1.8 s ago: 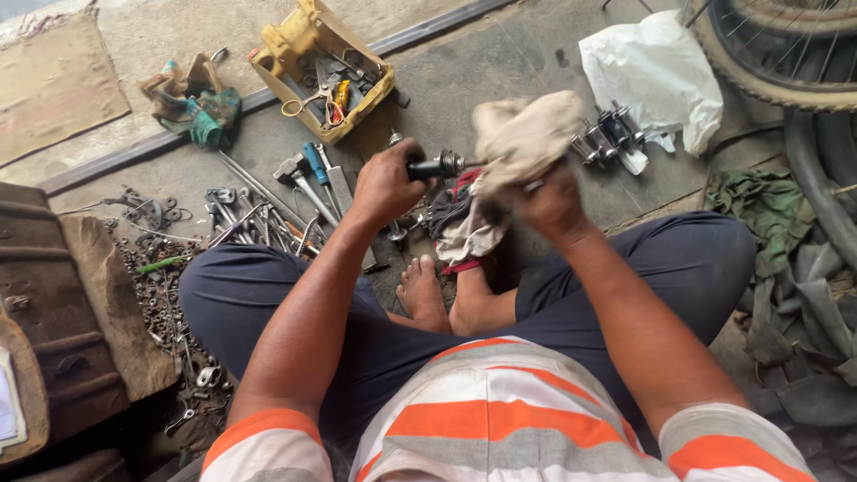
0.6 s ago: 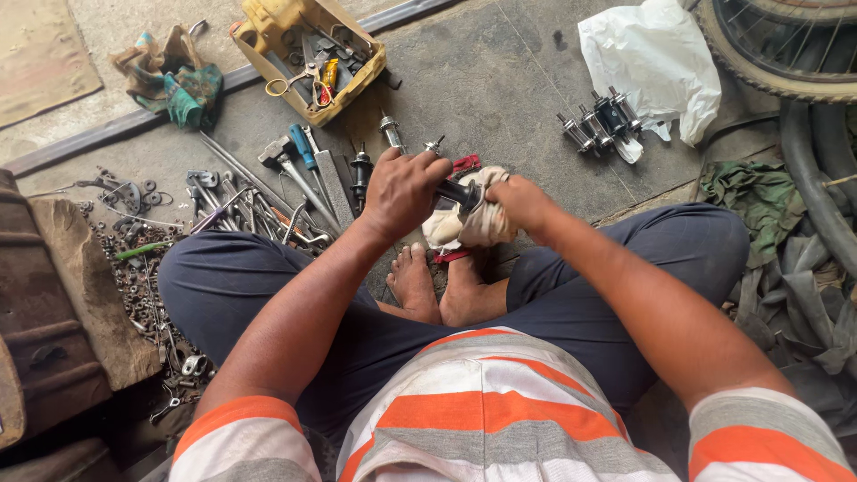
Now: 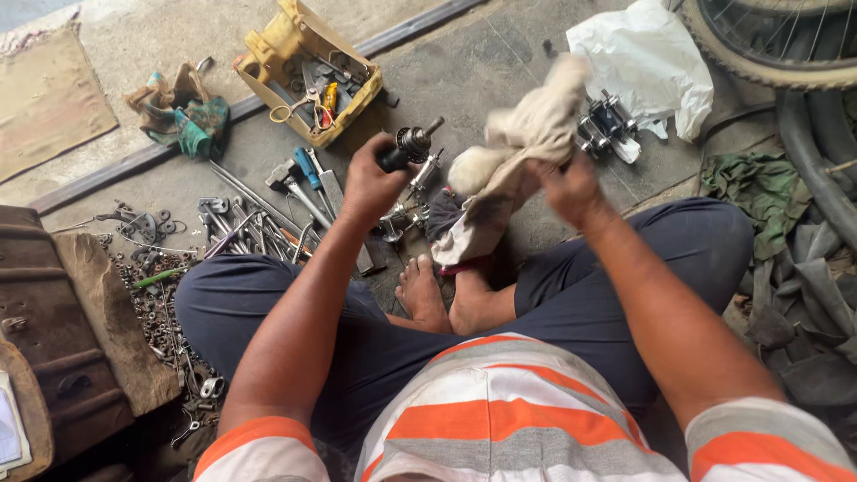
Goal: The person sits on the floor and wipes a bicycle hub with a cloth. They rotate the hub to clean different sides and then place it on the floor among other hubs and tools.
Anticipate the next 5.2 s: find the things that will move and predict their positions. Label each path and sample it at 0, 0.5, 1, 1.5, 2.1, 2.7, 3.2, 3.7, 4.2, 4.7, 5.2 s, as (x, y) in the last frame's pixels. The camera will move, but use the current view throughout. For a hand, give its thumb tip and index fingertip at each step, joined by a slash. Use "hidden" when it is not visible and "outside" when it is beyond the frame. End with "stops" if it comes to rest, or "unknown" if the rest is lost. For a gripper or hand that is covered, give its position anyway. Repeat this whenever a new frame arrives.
black bicycle hub: (400, 153) (437, 179) (443, 184) (419, 174) (434, 197) (429, 201) (441, 196) (436, 217) (446, 213) stops
beige cloth rag with red and dark end: (512, 158) (473, 161) (476, 175) (481, 166) (464, 195) (467, 187) (464, 224) (468, 201) (460, 233) (464, 229) (465, 219)
left hand: (420, 170)/(407, 154) (454, 210)/(452, 200) (458, 210)/(455, 199) (409, 192)/(401, 175) (422, 207)/(421, 188) (421, 216)/(422, 197) (431, 188)/(431, 175) (434, 234)/(431, 208) (430, 208)/(439, 200) (433, 218)/(432, 163) (442, 217)/(443, 197)
right hand: (528, 163)/(523, 153) (445, 195)/(462, 155) (452, 191)/(471, 168) (498, 174)/(497, 151) (468, 206)/(481, 197) (473, 214)/(479, 203) (473, 202)/(473, 211) (478, 227)/(474, 210) (479, 227)/(489, 221) (488, 224)/(489, 217) (477, 226)/(492, 219)

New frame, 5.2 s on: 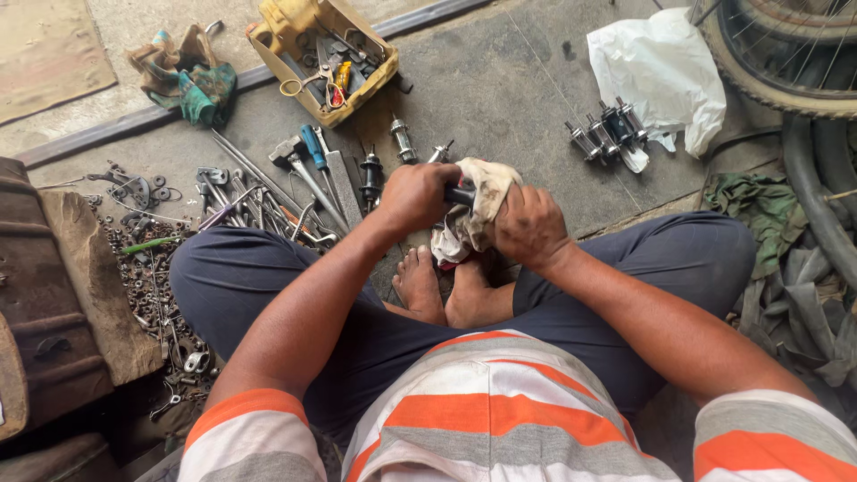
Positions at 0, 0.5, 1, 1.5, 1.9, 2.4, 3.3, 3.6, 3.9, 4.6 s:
black bicycle hub: (457, 195) (468, 193) (451, 203) (450, 186) (464, 180) (451, 181) (471, 176) (475, 181) (435, 144) (496, 122)
beige cloth rag with red and dark end: (479, 205) (482, 226) (479, 191) (478, 196) (479, 207) (478, 176) (480, 203) (479, 218) (488, 210) (496, 213)
left hand: (456, 201)/(458, 180) (453, 181)/(456, 179) (442, 221)/(444, 188) (446, 192)/(451, 168) (448, 173)/(448, 160) (447, 202)/(446, 155) (453, 179)/(448, 160) (444, 169)/(441, 163) (433, 166)/(416, 144) (480, 185)/(479, 196)
right hand: (491, 213)/(507, 206) (497, 205)/(495, 215) (493, 218)/(497, 202) (481, 219)/(499, 203) (500, 192)/(492, 189) (494, 206)/(489, 194) (502, 197)/(498, 190) (507, 189)/(495, 191) (540, 181)/(555, 178) (474, 167)/(463, 156)

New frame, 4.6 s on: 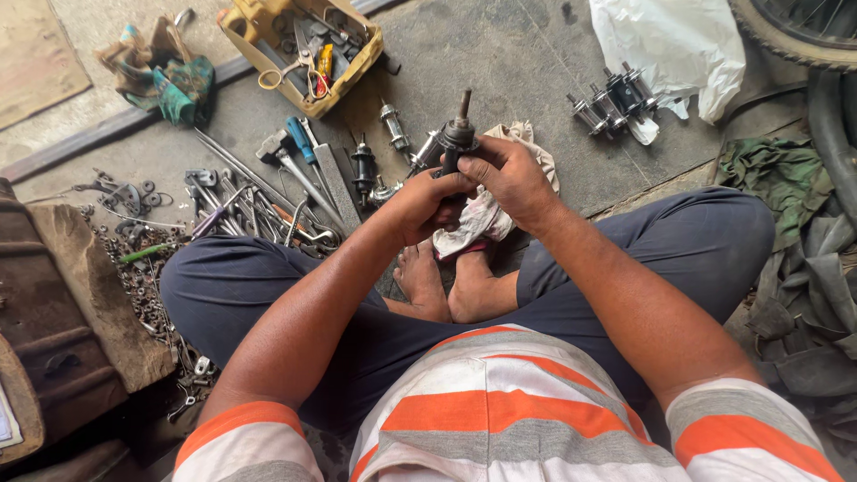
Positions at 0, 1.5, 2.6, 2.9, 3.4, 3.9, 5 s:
black bicycle hub: (454, 150) (686, 24) (645, 67) stops
beige cloth rag with red and dark end: (489, 204) (489, 204) (495, 192) (515, 152) (549, 150) (540, 142) (471, 148)
silver bicycle hub: (417, 204) (417, 204) (417, 204) (415, 193) (428, 191) (433, 148) (380, 102)
left hand: (471, 182)/(472, 192) (472, 210)/(460, 198) (394, 177)/(397, 174) (400, 183)/(408, 172) (436, 196)/(436, 185) (441, 167)/(442, 153) (407, 106)/(385, 84)
right hand: (462, 165)/(452, 153) (681, 70)/(689, 66) (524, 164)/(535, 157) (569, 104)/(556, 94) (594, 119)/(579, 87) (593, 139)/(574, 108) (537, 123)/(529, 126)

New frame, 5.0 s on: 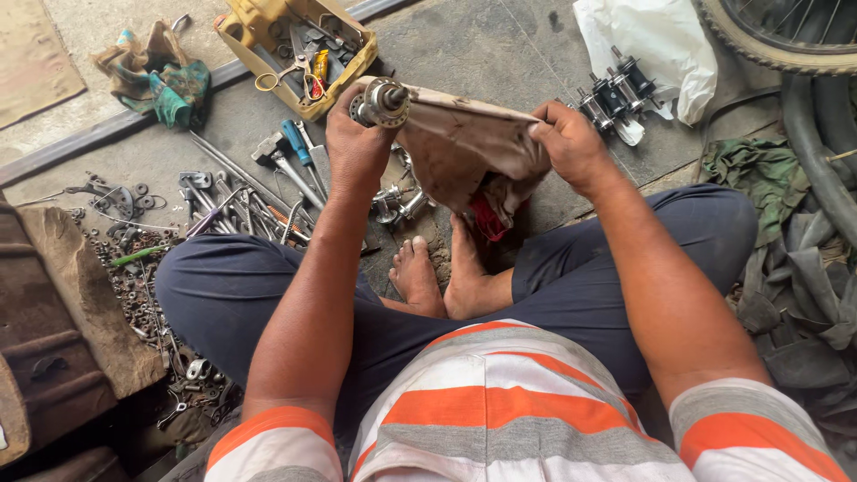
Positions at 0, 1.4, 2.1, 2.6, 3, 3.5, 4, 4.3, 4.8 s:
beige cloth rag with red and dark end: (469, 150) (386, 126) (398, 142) (462, 220) (519, 148) (495, 204) (515, 200) (511, 185) (519, 196)
silver bicycle hub: (380, 104) (318, 85) (274, 78) (389, 118) (449, 170) (447, 188) (474, 185) (458, 199) (482, 191)
left hand: (408, 107)/(386, 86) (365, 82)/(343, 72) (314, 67)/(276, 47) (382, 123)/(369, 103) (445, 188)/(443, 160) (453, 216)/(454, 187) (459, 180)/(466, 159) (459, 219)/(467, 174) (469, 180)/(473, 167)
right hand: (533, 125)/(525, 128) (444, 162)/(456, 145) (531, 141)/(523, 145) (464, 177)/(456, 170) (490, 218)/(484, 205) (468, 248)/(473, 231) (471, 223)/(485, 209) (466, 233)/(481, 218) (490, 202)/(499, 193)

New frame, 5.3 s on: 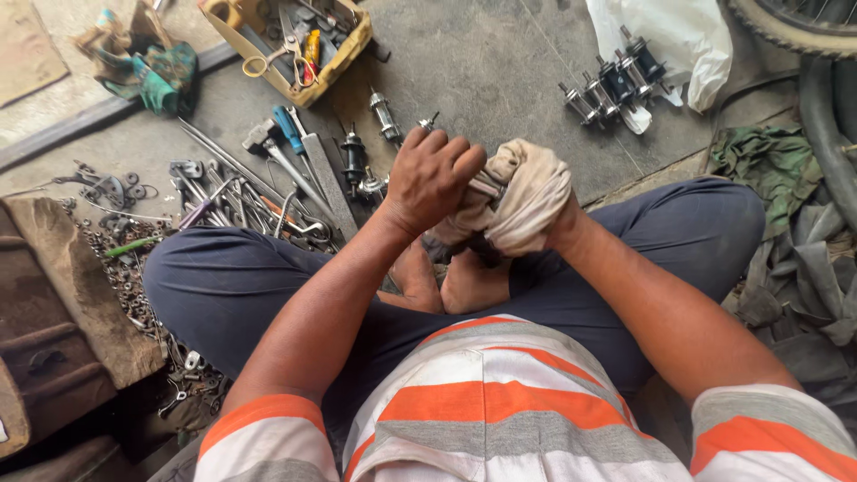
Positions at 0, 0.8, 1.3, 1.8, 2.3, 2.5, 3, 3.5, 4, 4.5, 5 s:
beige cloth rag with red and dark end: (517, 197) (514, 180) (512, 187) (507, 197) (506, 180) (497, 193) (489, 193) (498, 173) (569, 133) (511, 175) (491, 190)
silver bicycle hub: (483, 183) (464, 187) (480, 174) (474, 187) (472, 176) (472, 173) (467, 173) (469, 166) (437, 127) (447, 156) (459, 173)
left hand: (467, 169)/(468, 160) (461, 198)/(473, 161) (469, 164)/(470, 144) (463, 174)/(466, 163) (458, 176)/(470, 163) (461, 171)/(473, 144) (452, 168)/(467, 140) (459, 155)/(466, 129) (425, 139)/(432, 100) (438, 168)/(444, 150) (445, 158)/(450, 160)
right hand: (483, 188)/(498, 172) (478, 208)/(483, 189) (500, 168)/(493, 171) (493, 195)/(485, 181) (484, 208)/(479, 190) (501, 185)/(491, 184) (498, 189)/(478, 173) (508, 173)/(495, 153) (539, 155)/(554, 121) (469, 180)/(490, 153) (503, 158)/(500, 167)

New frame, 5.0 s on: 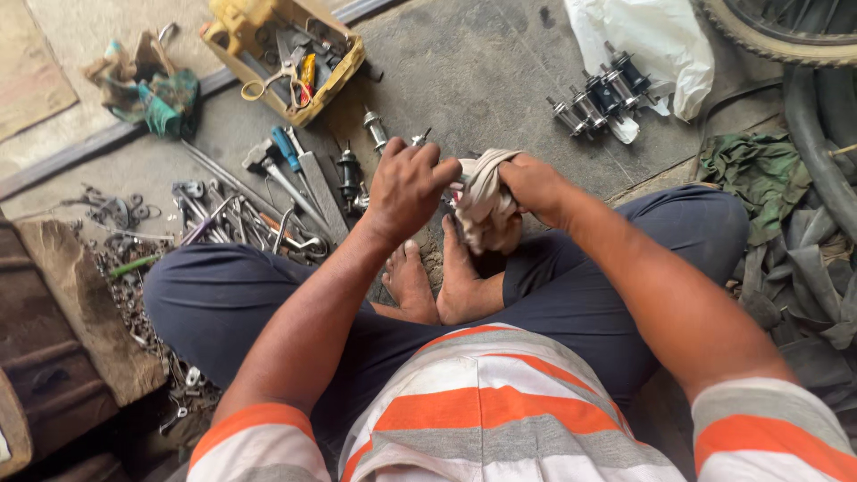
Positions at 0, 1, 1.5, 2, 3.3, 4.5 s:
beige cloth rag with red and dark end: (486, 201) (470, 204) (470, 203) (453, 194) (454, 185) (458, 200)
silver bicycle hub: (453, 186) (449, 184) (446, 184) (439, 175) hidden hidden
left hand: (439, 171)/(443, 173) (440, 190)/(443, 181) (438, 178)/(443, 170) (439, 187)/(450, 164) (450, 203)/(447, 188) (441, 174)/(451, 162)
right hand: (496, 170)/(494, 179) (483, 202)/(477, 186) (478, 184)/(476, 170) (462, 209)/(470, 192) (470, 212)/(469, 201) (473, 197)/(471, 185)

